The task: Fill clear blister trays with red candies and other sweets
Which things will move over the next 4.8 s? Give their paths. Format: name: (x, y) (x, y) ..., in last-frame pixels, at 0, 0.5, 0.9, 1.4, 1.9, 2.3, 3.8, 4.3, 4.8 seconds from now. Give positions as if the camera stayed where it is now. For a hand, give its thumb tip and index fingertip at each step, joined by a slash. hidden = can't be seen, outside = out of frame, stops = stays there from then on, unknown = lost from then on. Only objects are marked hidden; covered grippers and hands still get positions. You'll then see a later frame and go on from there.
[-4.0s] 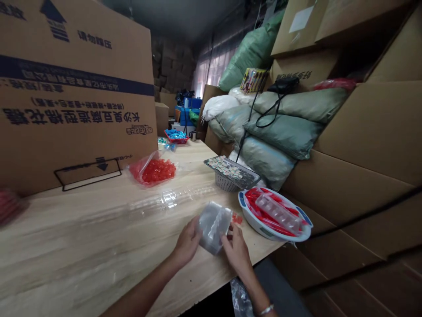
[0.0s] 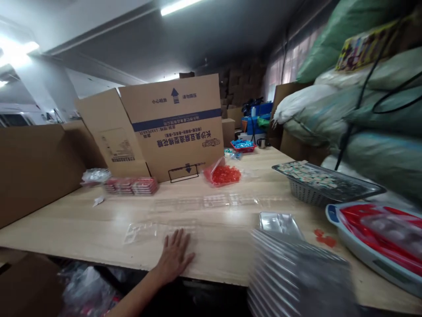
stack of clear compartment trays: hidden (208, 237) (211, 237) (213, 248) (214, 250) (214, 250) (216, 239) (220, 245) (219, 243)
single clear blister tray: hidden hidden hidden hidden (208, 225) (213, 215) (203, 216) stops
single clear blister tray: hidden hidden hidden hidden hidden hidden hidden (118, 203) (138, 226)
left hand: (192, 255)/(190, 236) (188, 257)/(188, 229) (196, 249)/(202, 221) (199, 277)/(204, 230) (200, 228)/(199, 225) (191, 223)/(187, 216) (209, 259)/(212, 228) (112, 204)/(106, 208) (138, 217)/(139, 214)

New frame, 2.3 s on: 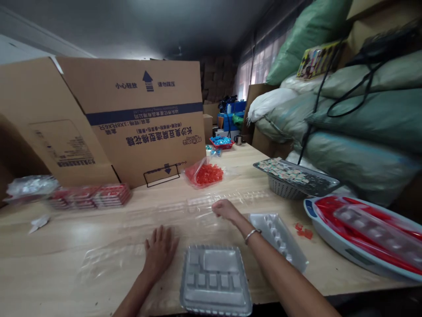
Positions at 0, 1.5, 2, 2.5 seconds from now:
stack of clear compartment trays: (215, 278) (215, 266) (217, 270) (215, 266)
single clear blister tray: (201, 225) (192, 232) stops
single clear blister tray: hidden hidden (65, 234) (101, 261)
left hand: (176, 238)/(170, 230) (207, 295)/(205, 247) (52, 237)/(40, 246) (102, 248)/(103, 242)
right hand: (212, 207)/(212, 208) (227, 272)/(222, 279) (224, 290)/(231, 282) (224, 296)/(223, 300)

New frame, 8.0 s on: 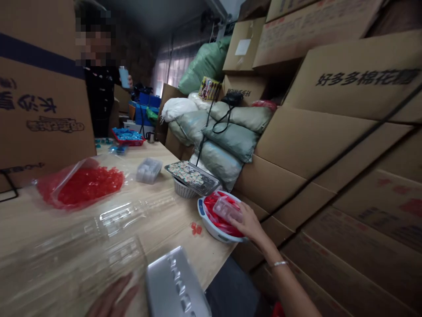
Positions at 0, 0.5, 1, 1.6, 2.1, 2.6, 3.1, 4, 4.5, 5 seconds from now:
tall stack of clear blister trays: (177, 286) (180, 269) (168, 256) (174, 273) (176, 276) (177, 269) stops
thin stack of clear blister trays: (228, 210) (228, 210) (211, 258) (209, 255) stops
bunch of red candy sticks: hidden hidden hidden hidden hidden (216, 217) (218, 200) (173, 198) (154, 203) (170, 212)
right hand: (231, 220)/(231, 205) (235, 222)/(231, 210) (210, 282)/(199, 271) (223, 230)/(219, 225) (214, 224)/(214, 220) (215, 225)/(216, 222) (213, 205)/(216, 204) (164, 194)/(166, 195) (147, 195)/(149, 199) (161, 204)/(163, 208)

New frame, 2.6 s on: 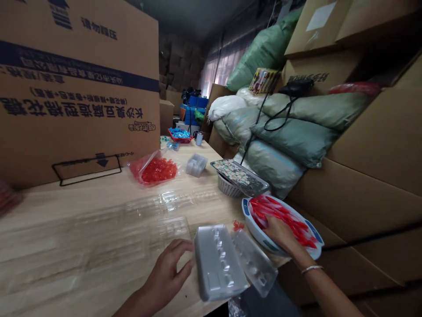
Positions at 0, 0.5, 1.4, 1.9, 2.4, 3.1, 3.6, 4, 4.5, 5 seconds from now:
bunch of red candy sticks: (262, 218) (269, 200) (218, 189) (201, 190) (214, 202) (202, 202) hidden hidden hidden hidden
red candy stick: hidden hidden hidden hidden (179, 216) (167, 219) stops
red candy stick: hidden hidden hidden hidden hidden hidden (215, 199) (206, 183) (208, 193) (208, 193)
red candy stick: hidden hidden hidden hidden hidden hidden (190, 197) (186, 199) (180, 203) (134, 213)
left hand: (192, 257)/(198, 251) (190, 241)/(191, 238) (176, 193)/(180, 194) (197, 193)/(196, 188) (166, 225)/(173, 229) (199, 202)/(197, 201) (195, 200)/(192, 199) (194, 211)/(195, 203) (181, 208)/(180, 200) (130, 216)/(126, 215)
right hand: (261, 227)/(262, 224) (261, 203)/(265, 204) (210, 184)/(212, 186) (196, 183)/(197, 186) (206, 193)/(208, 197) (192, 196)/(193, 198) (212, 202)/(213, 206) (208, 188)/(205, 187) (185, 209)/(187, 213) (189, 223)/(187, 227)

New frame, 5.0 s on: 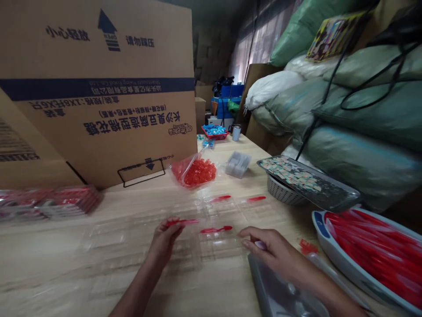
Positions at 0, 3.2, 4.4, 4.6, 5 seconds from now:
bunch of red candy sticks: hidden (207, 258) (178, 207) (161, 203) (153, 231)
red candy stick: (183, 222) (178, 241) stops
left hand: (179, 223)/(175, 221) (204, 266)/(198, 252) (105, 227)/(109, 227) (93, 237)/(100, 232) (56, 316)/(49, 301)
right hand: (244, 242)/(240, 245) (220, 270)/(214, 263) (167, 202)/(169, 204) (154, 205)/(154, 204) (132, 219)/(132, 223)

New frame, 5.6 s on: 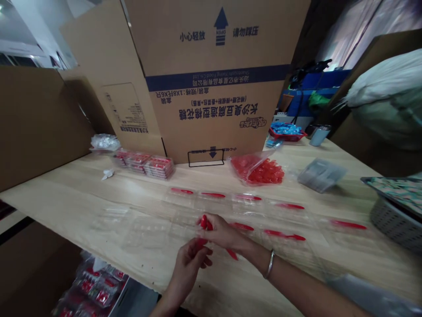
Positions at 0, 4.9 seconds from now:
tall stack of clear blister trays: (376, 298) outside
left hand: (207, 244)/(207, 243) outside/(335, 299)

